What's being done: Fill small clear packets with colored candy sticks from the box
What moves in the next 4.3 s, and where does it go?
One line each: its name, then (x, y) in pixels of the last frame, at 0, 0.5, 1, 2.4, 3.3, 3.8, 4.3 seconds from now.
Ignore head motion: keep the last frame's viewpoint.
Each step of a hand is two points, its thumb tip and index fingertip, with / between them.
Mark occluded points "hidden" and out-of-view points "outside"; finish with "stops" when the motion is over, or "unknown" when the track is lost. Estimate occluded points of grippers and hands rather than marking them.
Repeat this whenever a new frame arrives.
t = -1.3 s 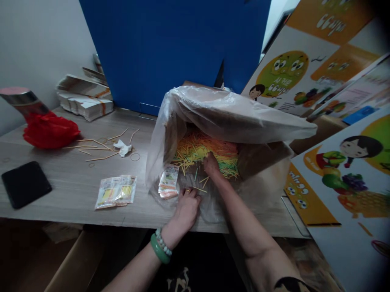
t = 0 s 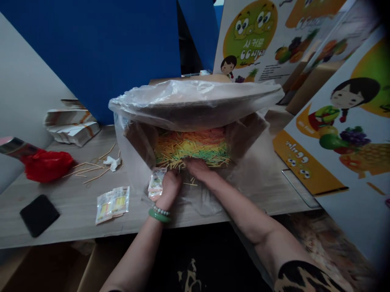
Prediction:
bunch of yellow candy sticks: hidden (184, 165) (188, 168) (189, 161) (192, 163) (193, 168) (174, 163)
small clear printed packet: (157, 182) (157, 182) (157, 182) (159, 180) (168, 183) (167, 183) (172, 186)
left hand: (179, 175)/(180, 177) (185, 172)/(187, 169) (189, 179)/(187, 174) (155, 178)/(152, 177) (172, 183)/(166, 177) (171, 179)/(171, 179) (177, 186)/(170, 192)
right hand: (188, 166)/(186, 166) (183, 163)/(183, 163) (186, 161)/(188, 160) (187, 162)/(186, 161) (188, 163)/(188, 161) (190, 165)/(191, 164) (173, 156)/(176, 157)

